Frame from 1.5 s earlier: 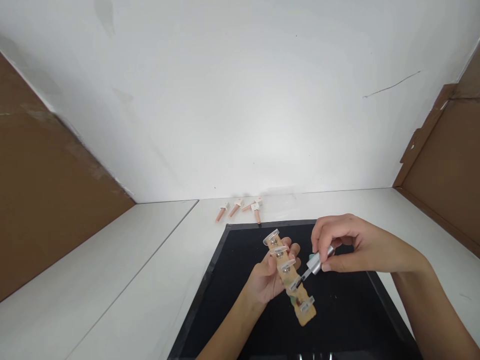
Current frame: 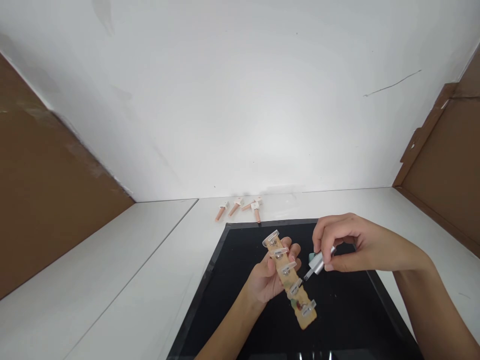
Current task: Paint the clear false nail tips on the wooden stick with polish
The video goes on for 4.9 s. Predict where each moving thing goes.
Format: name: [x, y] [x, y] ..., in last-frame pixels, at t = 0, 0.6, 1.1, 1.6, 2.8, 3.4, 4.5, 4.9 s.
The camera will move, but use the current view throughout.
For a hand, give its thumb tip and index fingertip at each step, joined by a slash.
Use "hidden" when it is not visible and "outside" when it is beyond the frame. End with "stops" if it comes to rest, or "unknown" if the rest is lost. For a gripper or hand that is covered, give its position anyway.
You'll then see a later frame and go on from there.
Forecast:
left hand: [273, 263]/[283, 253] [273, 263]/[282, 253] [273, 265]/[283, 253] [272, 266]/[282, 254] [276, 267]/[285, 252] [271, 273]/[279, 256] stops
right hand: [327, 267]/[330, 276] [329, 266]/[332, 277] [326, 267]/[329, 277] [329, 266]/[330, 275] [321, 271]/[320, 273] [325, 263]/[324, 266] [327, 262]/[323, 269] [326, 264]/[323, 271]

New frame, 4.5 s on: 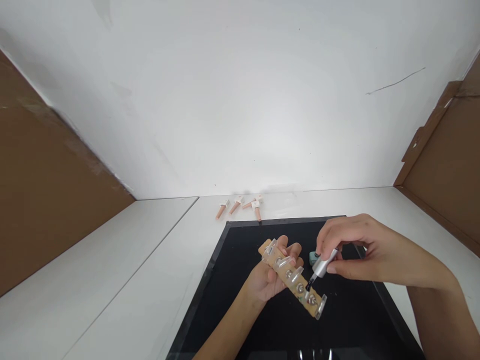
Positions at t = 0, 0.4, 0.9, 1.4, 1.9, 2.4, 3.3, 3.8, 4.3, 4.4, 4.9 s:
wooden stick with clear false nail tips: [291, 279] [291, 277] [291, 277] [289, 278] [285, 272] [289, 283] [282, 281] [325, 295] [326, 297] [318, 298] [301, 264]
silver nail polish brush cap: [322, 265] [322, 267] [323, 265] [334, 244] [329, 225] [315, 234] [371, 225] [433, 265] hidden hidden [415, 270]
left hand: [271, 276]/[279, 259] [272, 275]/[280, 259] [272, 274]/[280, 258] [271, 276]/[279, 259] [265, 281]/[274, 258] [267, 271]/[279, 253] [258, 268]/[276, 244] [304, 278]/[325, 254] [301, 284]/[323, 256] [294, 288]/[316, 256] [301, 275]/[313, 253]
right hand: [330, 267]/[326, 275] [329, 269]/[326, 277] [331, 268]/[327, 274] [336, 250]/[330, 245] [329, 222]/[319, 210] [321, 238]/[318, 235] [381, 197]/[367, 219] unknown

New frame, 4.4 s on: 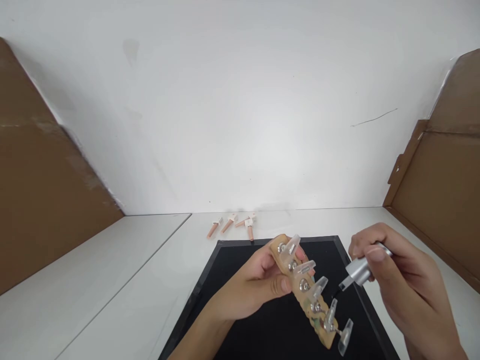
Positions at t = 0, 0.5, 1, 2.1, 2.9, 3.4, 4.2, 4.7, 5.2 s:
wooden stick with clear false nail tips: [304, 289] [295, 271] [291, 260] [295, 263] [293, 266] [301, 271] [307, 267] [308, 267] [304, 269]
silver nail polish brush cap: [361, 270] [351, 270] [335, 257] [335, 264] [331, 263] [336, 249] [342, 270] [340, 272] [342, 262]
left hand: [291, 284]/[303, 265] [294, 276]/[301, 263] [292, 260]/[296, 252] [293, 263]/[298, 256] [292, 269]/[295, 258] [297, 265]/[299, 254] [307, 270]/[306, 258] [308, 271]/[307, 258] [305, 273]/[304, 261]
right hand: [363, 244]/[357, 272] [342, 247]/[356, 274] [327, 239]/[335, 259] [326, 246]/[340, 269] [320, 250]/[333, 268] [325, 257]/[333, 256] [335, 263]/[337, 276] [331, 266]/[334, 278] [337, 256]/[338, 267]

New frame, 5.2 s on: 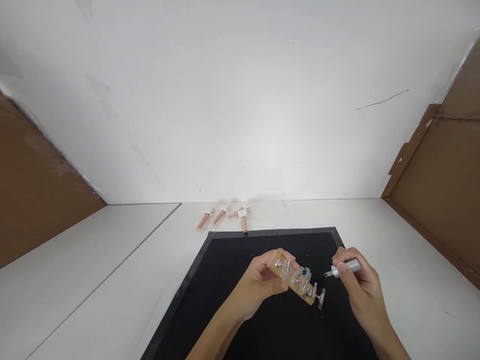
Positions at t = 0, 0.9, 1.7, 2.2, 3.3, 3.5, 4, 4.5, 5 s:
wooden stick with clear false nail tips: [293, 278] [293, 276] [290, 277] [292, 274] [299, 285] [302, 285] [300, 286] [301, 289] [300, 293]
silver nail polish brush cap: [343, 268] [341, 269] [342, 270] [337, 277] [339, 275] [336, 278] [338, 277] [335, 278] [335, 281]
left hand: [293, 284]/[293, 266] [292, 284]/[291, 269] [288, 284]/[289, 267] [289, 280]/[291, 263] [292, 264]/[298, 257] [294, 264]/[301, 258] [293, 264]/[300, 257] [291, 267]/[301, 259] [291, 269]/[300, 261]
right hand: [337, 260]/[336, 273] [334, 262]/[331, 275] [337, 262]/[333, 275] [330, 270]/[329, 285] [335, 270]/[330, 279] [332, 276]/[326, 280] [336, 277]/[328, 281] [331, 277]/[325, 281] [332, 281]/[323, 283]

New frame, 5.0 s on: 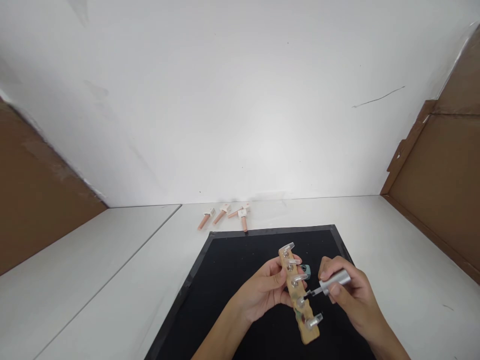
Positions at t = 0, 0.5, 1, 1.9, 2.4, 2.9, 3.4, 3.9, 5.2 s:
wooden stick with clear false nail tips: [299, 294] [299, 294] [300, 295] [298, 300] [299, 299] [296, 302] [300, 301] [292, 311] [295, 299]
silver nail polish brush cap: [332, 283] [332, 285] [331, 286] [333, 284] [332, 288] [337, 283] [331, 287] [335, 262] [310, 269]
left hand: [289, 271]/[298, 262] [289, 272]/[299, 263] [289, 271]/[300, 263] [290, 276]/[300, 269] [291, 276]/[301, 267] [288, 279]/[299, 269] [290, 278]/[301, 268] [282, 285]/[299, 271] [287, 278]/[303, 266]
right hand: [329, 283]/[321, 285] [329, 287]/[320, 287] [327, 289]/[318, 290] [325, 276]/[325, 291] [329, 291]/[323, 294] [332, 279]/[328, 288] [324, 282]/[323, 292] [329, 256]/[325, 260] [304, 269]/[301, 279]

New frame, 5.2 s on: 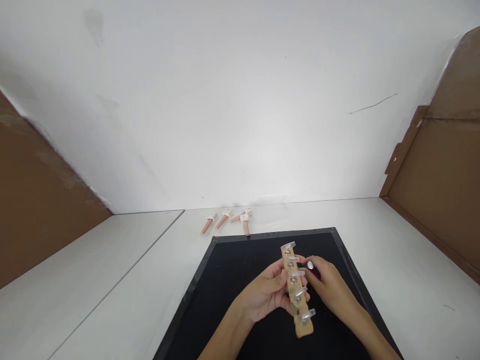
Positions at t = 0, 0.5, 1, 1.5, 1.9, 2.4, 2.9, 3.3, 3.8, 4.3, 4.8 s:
wooden stick with clear false nail tips: [296, 290] [296, 294] [291, 281] [291, 279] stops
silver nail polish brush cap: [310, 266] [318, 256] [319, 258] [320, 258] [320, 258] [318, 260] [319, 259] [320, 260] [321, 260] [333, 278] [327, 281]
left hand: [289, 271]/[303, 262] [289, 279]/[306, 260] [284, 265]/[300, 265] [284, 263]/[298, 264] [284, 264]/[297, 264] [284, 264]/[296, 265] [285, 263]/[296, 265] [284, 264]/[295, 264] [285, 264]/[295, 264] [282, 264]/[293, 261] [284, 265]/[294, 261]
right hand: [304, 266]/[302, 275] [311, 254]/[309, 263] [312, 256]/[310, 264] [312, 256]/[310, 264] [313, 257]/[311, 265] [310, 259]/[309, 267] [311, 258]/[309, 265] [312, 259]/[310, 266] [312, 258]/[310, 264] [337, 275]/[321, 278] [331, 278]/[316, 283]

